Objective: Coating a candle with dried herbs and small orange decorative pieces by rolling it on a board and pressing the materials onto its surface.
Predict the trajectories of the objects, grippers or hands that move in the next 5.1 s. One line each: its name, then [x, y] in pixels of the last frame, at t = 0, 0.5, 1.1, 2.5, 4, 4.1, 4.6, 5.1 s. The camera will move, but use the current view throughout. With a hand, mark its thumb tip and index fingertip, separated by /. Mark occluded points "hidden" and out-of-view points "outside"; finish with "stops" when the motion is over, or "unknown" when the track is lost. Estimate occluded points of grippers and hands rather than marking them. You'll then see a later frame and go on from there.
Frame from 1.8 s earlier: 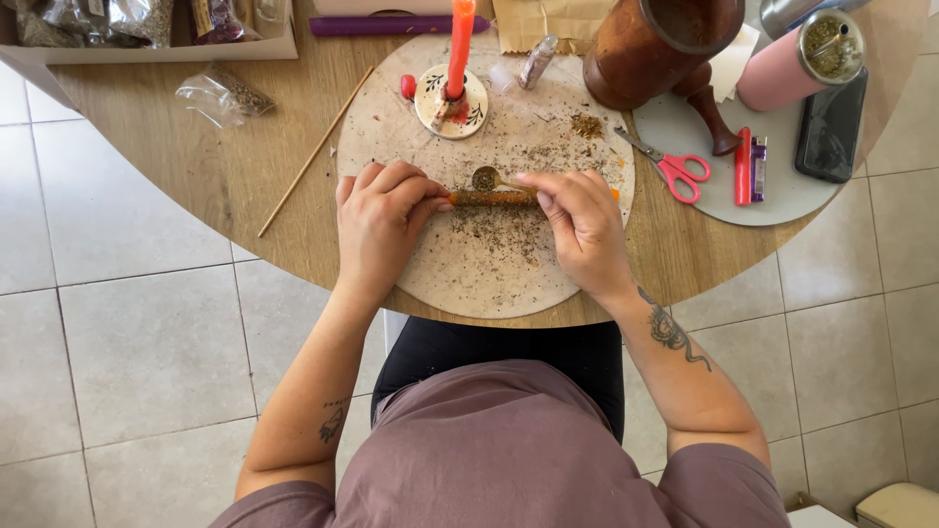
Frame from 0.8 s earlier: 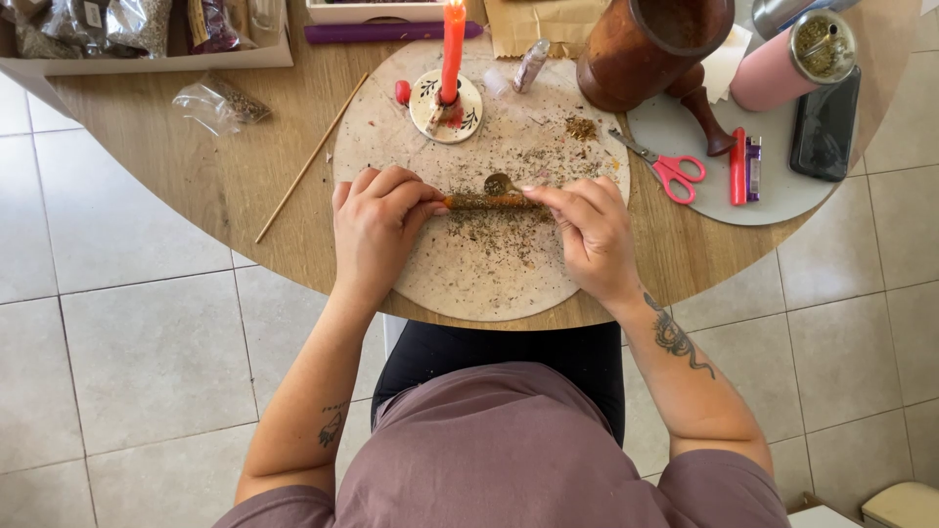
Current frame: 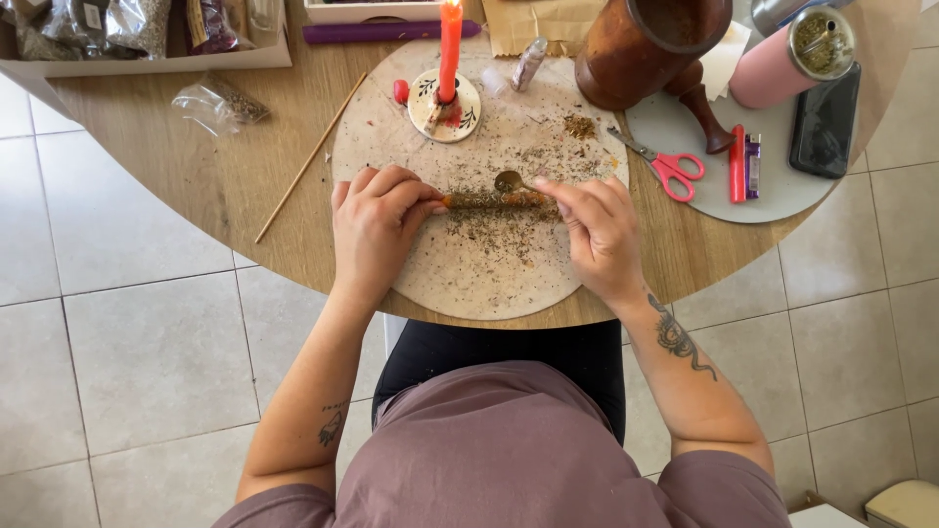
small gold spoon with white handle: [521, 183] [529, 188] [535, 186] hidden [565, 187] stops
right hand: [567, 201]/[538, 185] [573, 204]/[548, 193] [579, 204]/[554, 190] outside [597, 188]/[590, 162] [596, 191]/[582, 176] [598, 191]/[577, 179] [599, 188]/[584, 169]

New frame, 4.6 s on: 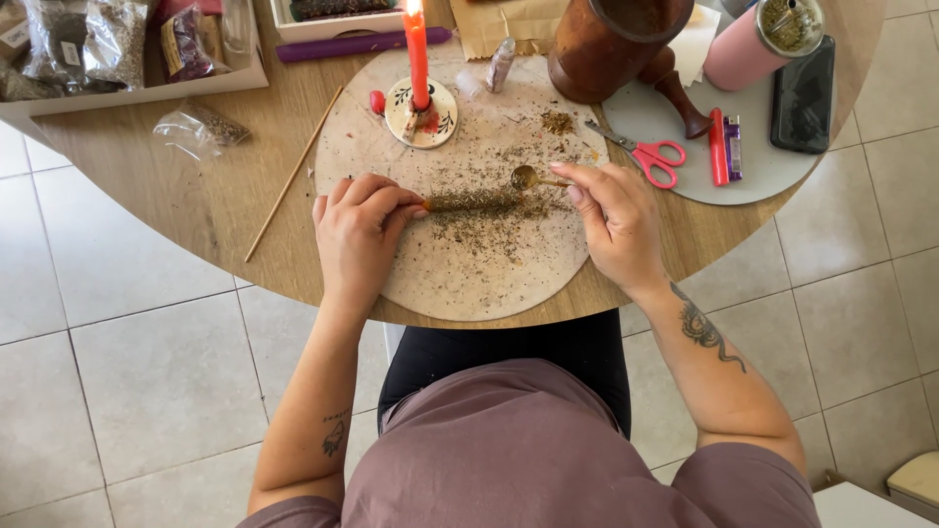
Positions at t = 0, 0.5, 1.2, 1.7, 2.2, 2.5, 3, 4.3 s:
small gold spoon with white handle: [540, 180] [540, 179] [528, 182] [544, 186] [547, 184] [540, 183] [533, 181] [456, 200]
right hand: [576, 186]/[554, 176] [577, 183]/[560, 166] [569, 188]/[545, 176] [583, 193]/[563, 180] [588, 194]/[564, 181] [575, 193]/[552, 177] [573, 190]/[551, 173] [523, 199]/[471, 190]

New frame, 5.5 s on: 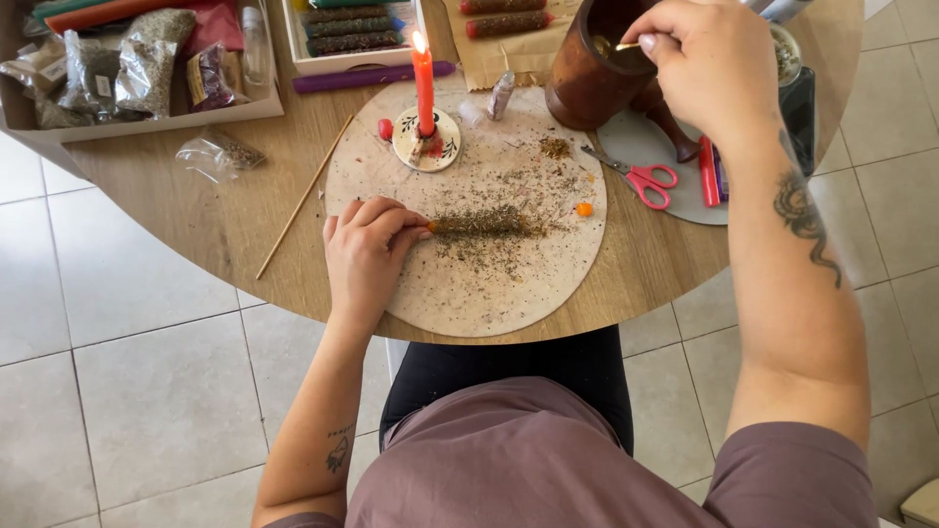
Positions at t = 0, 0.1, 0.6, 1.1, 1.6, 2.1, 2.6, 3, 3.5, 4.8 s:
small gold spoon with white handle: [619, 47] [626, 31] [489, 195] [477, 205] [467, 205] [511, 205] [550, 204] [589, 149] [657, 49] [657, 49]
right hand: [652, 37]/[629, 41] [668, 30]/[644, 29] [527, 192]/[505, 184] [517, 202]/[485, 195] [515, 204]/[480, 195] [550, 208]/[525, 193] [587, 213]/[563, 204] [627, 162]/[617, 152] [624, 123]/[637, 124] [594, 206]/[597, 198]

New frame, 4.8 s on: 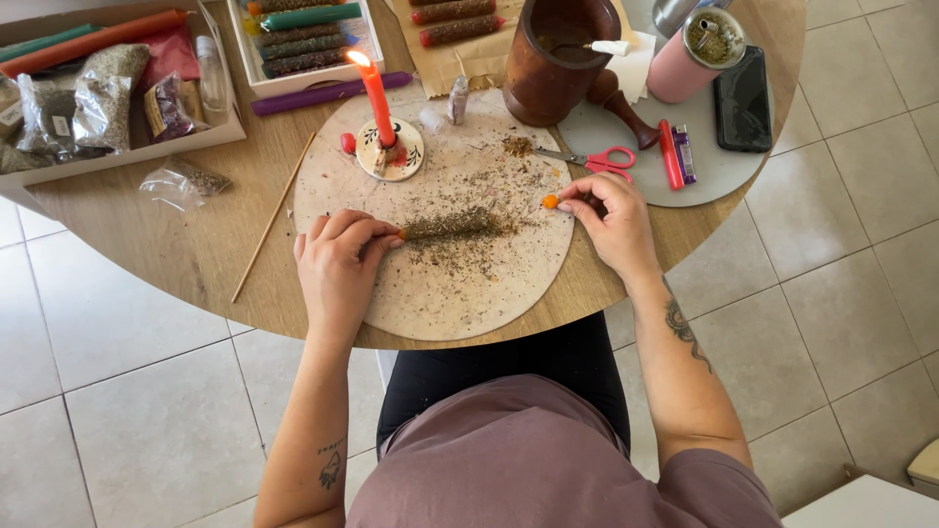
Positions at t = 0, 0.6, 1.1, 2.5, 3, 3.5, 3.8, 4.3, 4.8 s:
small orange wax piece: [550, 201] [549, 202] [547, 201] [569, 204] [567, 208] [571, 208] [573, 202] [573, 204] [572, 195]

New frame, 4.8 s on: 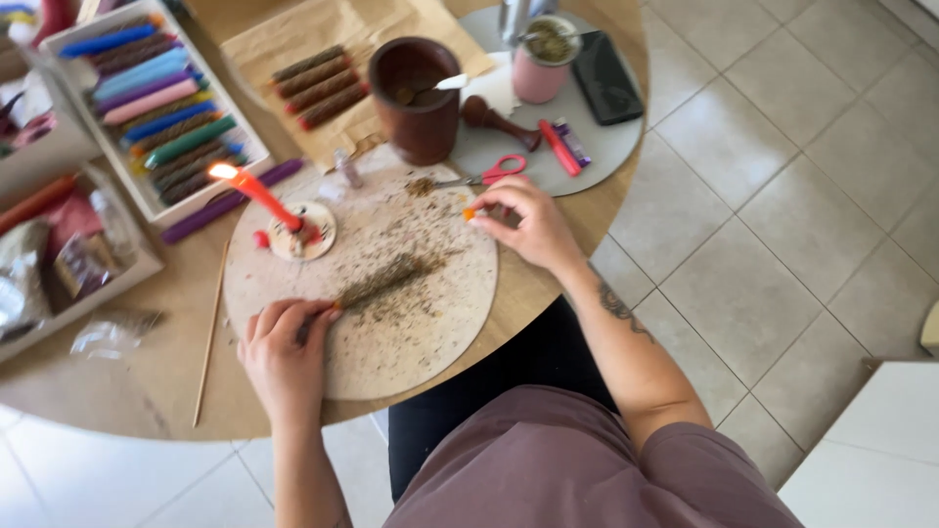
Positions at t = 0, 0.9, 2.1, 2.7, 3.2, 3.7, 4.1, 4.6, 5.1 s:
small orange wax piece: [469, 214] [360, 209] [410, 321] [313, 380] [195, 465] [289, 382] [351, 341] [354, 325] [360, 318]
thin wooden skewer: [211, 331] [211, 331] [211, 331] [211, 331] [174, 352] [378, 344] [463, 311] [467, 316] [472, 312]
left hand: [335, 308]/[325, 305] [338, 317]/[317, 302] [393, 326]/[389, 320] [324, 379]/[303, 373] [209, 464]/[192, 452] [302, 387]/[285, 365] [365, 342]/[350, 324] [368, 323]/[358, 309] [371, 315]/[362, 300]
right hand: [473, 219]/[474, 207] [362, 218]/[363, 201] [423, 317]/[422, 307] [289, 325]/[274, 323] [174, 355]/[179, 349] [359, 357]/[343, 361] [417, 326]/[381, 328] [415, 322]/[380, 318] [413, 318]/[376, 314]

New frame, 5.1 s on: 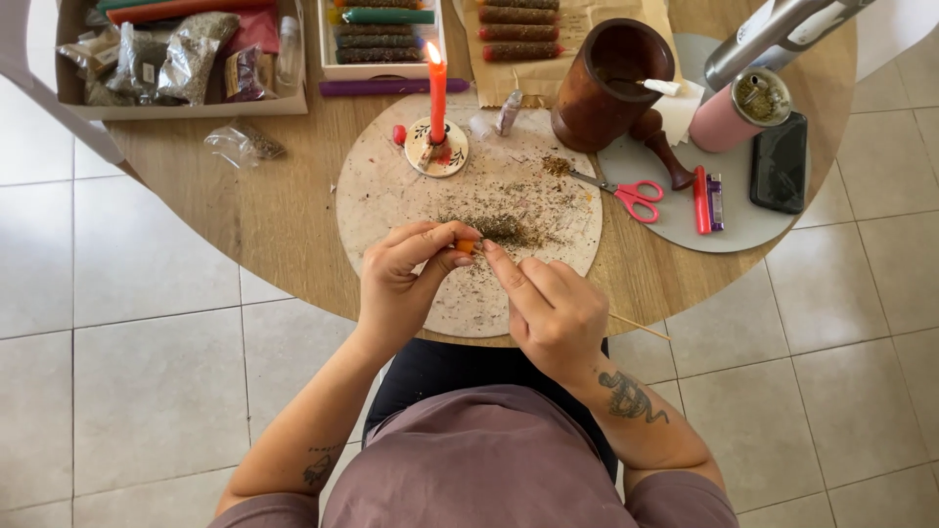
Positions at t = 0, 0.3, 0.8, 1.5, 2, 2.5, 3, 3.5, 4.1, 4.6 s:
small orange wax piece: [465, 245] [468, 244] [462, 233] [458, 235] [460, 237] [457, 235] [473, 218] [479, 211] [471, 222] [466, 220]
thin wooden skewer: [572, 295] [574, 291] [581, 279] [577, 285] [580, 284] [577, 278] [576, 263] [561, 254] [556, 249] [571, 250]
left hand: [475, 248]/[476, 230] [478, 247]/[480, 231] [471, 241]/[474, 225] [467, 241]/[470, 224] [465, 242]/[468, 226] [466, 241]/[469, 225] [480, 245]/[467, 172] [470, 219]/[474, 196] [462, 216]/[467, 209] [462, 223]/[465, 197]
right hand: [516, 271]/[486, 249] [514, 272]/[489, 248] [519, 264]/[487, 238] [517, 266]/[490, 239] [514, 264]/[491, 243] [503, 246]/[488, 248] [505, 232]/[494, 231] [511, 226]/[503, 224] [504, 228]/[491, 227] [500, 228]/[487, 221]

